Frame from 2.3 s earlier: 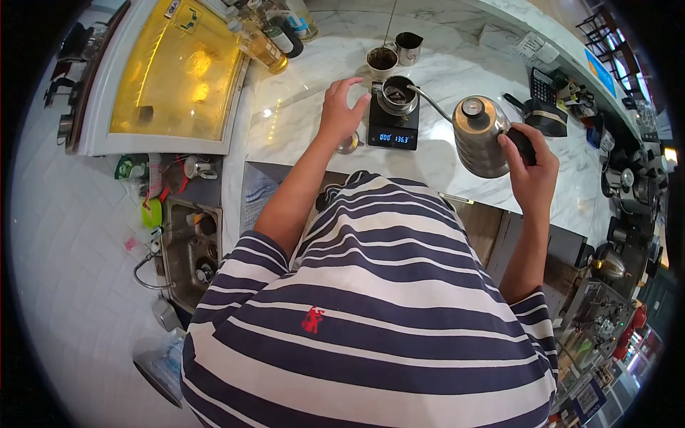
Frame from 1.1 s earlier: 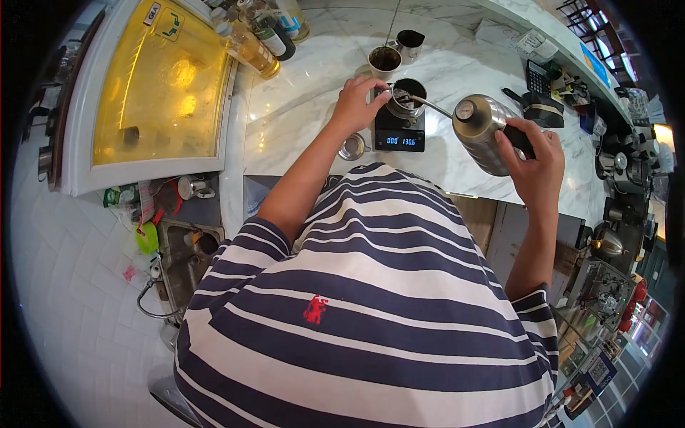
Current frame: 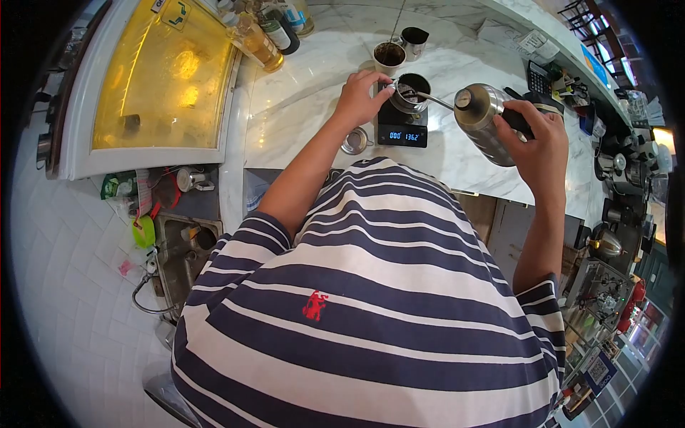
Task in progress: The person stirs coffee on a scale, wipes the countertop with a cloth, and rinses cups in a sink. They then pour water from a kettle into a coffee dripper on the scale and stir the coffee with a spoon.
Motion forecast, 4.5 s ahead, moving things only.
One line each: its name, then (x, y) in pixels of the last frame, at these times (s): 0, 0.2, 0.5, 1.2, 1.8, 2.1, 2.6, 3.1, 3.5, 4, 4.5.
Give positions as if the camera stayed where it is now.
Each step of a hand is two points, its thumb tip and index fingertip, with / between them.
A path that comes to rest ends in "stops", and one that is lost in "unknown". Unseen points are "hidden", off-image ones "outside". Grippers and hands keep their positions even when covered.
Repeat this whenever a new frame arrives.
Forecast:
steel gooseneck kettle: (489, 124) (488, 124) (487, 122) (480, 116) (477, 109) (472, 106) (473, 106) (475, 109) (473, 109) stops
right hand: (499, 120)/(508, 108) (497, 119)/(507, 108) (496, 115)/(504, 105) (490, 107)/(498, 98) (486, 96)/(493, 89) (479, 95)/(486, 82) (482, 94)/(490, 81) (486, 94)/(495, 86) (481, 98)/(488, 84) (481, 94)/(485, 82) (480, 91)/(485, 82)

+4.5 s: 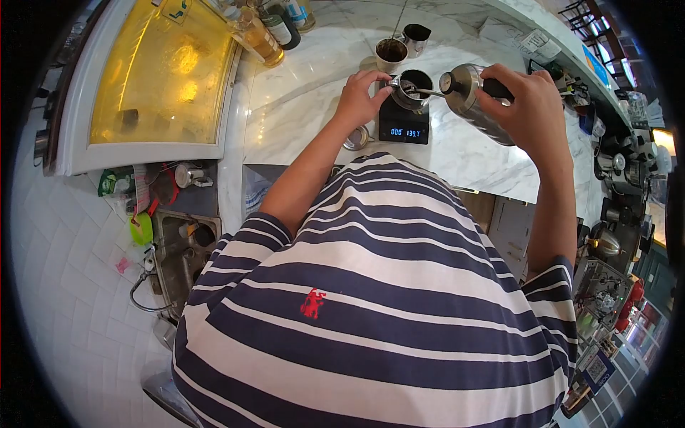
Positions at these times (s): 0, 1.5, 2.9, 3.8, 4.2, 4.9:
steel gooseneck kettle: (474, 102) (504, 132) (468, 100) (471, 100) (471, 99) (464, 89)
metal coffee dripper with handle: (412, 89) (412, 89) (419, 74) (416, 85) (413, 88) (413, 89)
left hand: (389, 90)/(387, 78) (385, 90)/(379, 78) (396, 66)/(396, 74) (397, 80)/(394, 86) (394, 85)/(393, 90) (390, 86)/(381, 76)
right hand: (485, 88)/(489, 79) (538, 135)/(542, 132) (487, 110)/(489, 111) (478, 115)/(494, 110) (480, 113)/(494, 108) (448, 26)/(456, 18)

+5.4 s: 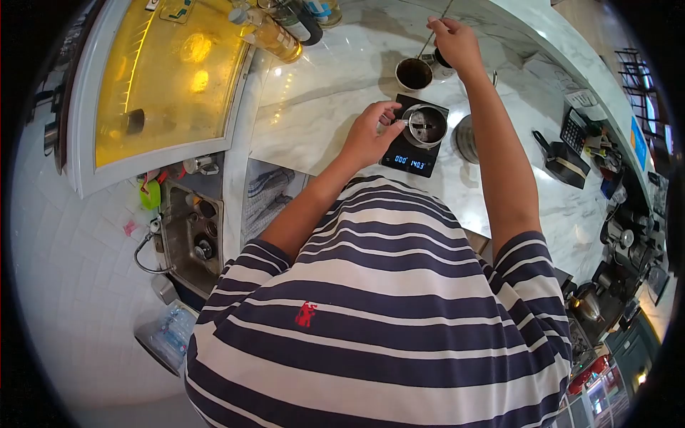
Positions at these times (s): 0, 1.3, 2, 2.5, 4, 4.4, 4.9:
long metal bar spoon: (433, 32) (487, 174) (477, 180) (478, 195) (466, 185) (468, 188) (474, 180)
left hand: (402, 126)/(397, 107) (405, 125)/(404, 125) stops
right hand: (428, 20)/(432, 25) (495, 174)/(487, 167) (486, 181)/(474, 175) (489, 194)/(479, 190) (478, 189)/(468, 183) (480, 198)/(472, 187) (498, 197)/(486, 187)

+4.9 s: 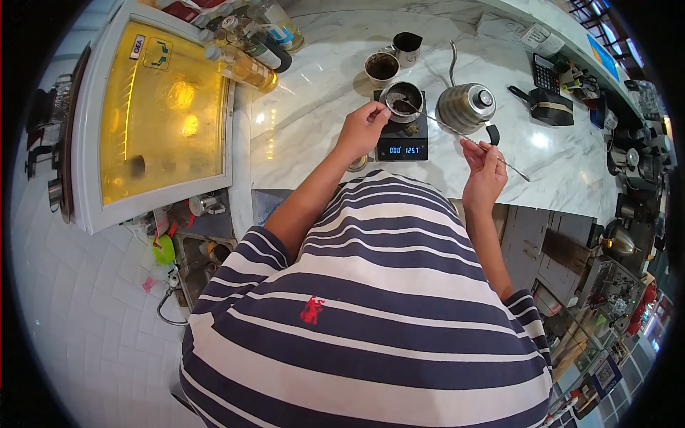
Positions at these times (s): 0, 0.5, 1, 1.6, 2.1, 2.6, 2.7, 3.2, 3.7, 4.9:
long metal bar spoon: (467, 139) (473, 139) (466, 141) (480, 137) (486, 77) (471, 60) (469, 60) (469, 69) (490, 139) (446, 145)
round coffee-stained filter: hidden (401, 105) (409, 106) (411, 100) (418, 43) (408, 34) (406, 37) stops
left hand: (388, 113)/(387, 114) (391, 116)/(389, 118) (394, 117)/(392, 116) (394, 121)/(386, 116) (381, 125)/(369, 104) (374, 124)/(367, 110) (377, 123)/(370, 109) (380, 122)/(375, 110) (390, 114)/(387, 116) (394, 116)/(385, 129)
right hand: (494, 147)/(480, 143) (488, 137)/(480, 137) (485, 146)/(473, 142) (512, 151)/(498, 145) (518, 87)/(503, 83) (490, 61)/(477, 60) (488, 61)/(474, 60) (491, 71)/(478, 71) (500, 139)/(482, 135) (443, 151)/(444, 145)

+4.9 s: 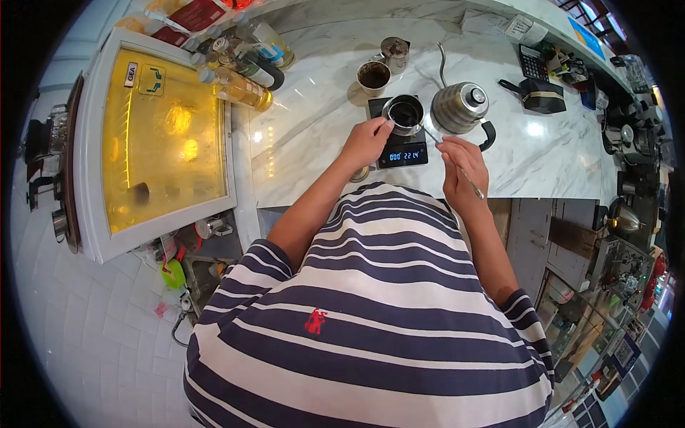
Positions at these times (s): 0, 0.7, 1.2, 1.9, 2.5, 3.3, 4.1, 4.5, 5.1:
long metal bar spoon: (444, 148) (453, 146) (452, 132) (447, 139) (447, 141) (455, 146) (450, 130) stops
right hand: (442, 154)/(443, 148) (453, 152)/(452, 147) (454, 135)/(452, 131) (451, 143)/(447, 140) (447, 141)/(446, 142) (458, 154)/(454, 146) (449, 134)/(449, 129) (455, 132)/(447, 140) (451, 126)/(448, 129)

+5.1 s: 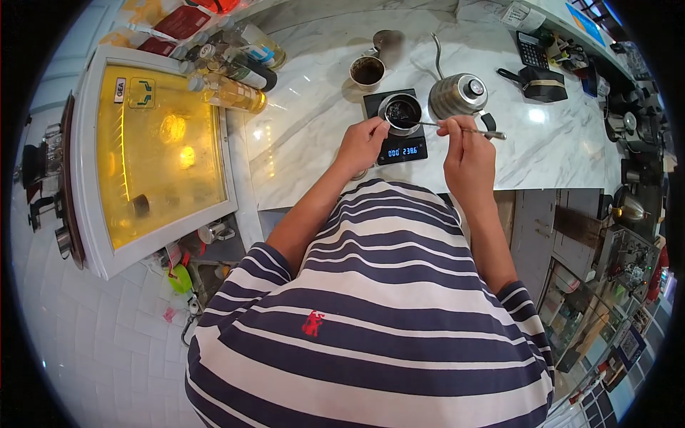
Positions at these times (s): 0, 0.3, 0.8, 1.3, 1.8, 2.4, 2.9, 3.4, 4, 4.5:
metal coffee dripper with handle: (401, 113) (400, 113) (400, 113) (401, 114) (400, 113) (400, 114) (399, 113) (398, 110) (404, 104) (401, 97)
long metal bar spoon: (447, 126) (455, 118) (446, 125) (451, 139) (449, 137) (452, 136) (454, 122) (462, 116) (477, 111) (487, 102)
left hand: (387, 124)/(381, 136) (387, 124)/(383, 134) (386, 125)/(382, 136) (387, 124)/(384, 134) (386, 124)/(383, 134) (384, 123)/(381, 137) (384, 123)/(381, 135) (383, 121)/(378, 134) (385, 109)/(377, 124) (379, 101)/(371, 117)
right hand: (448, 122)/(445, 126) (457, 117)/(455, 120) (441, 128)/(440, 124) (451, 143)/(448, 138) (450, 139)/(447, 137) (450, 137)/(448, 135) (457, 113)/(453, 117) (470, 106)/(462, 111) (503, 102)/(488, 104) (507, 94)/(491, 97)

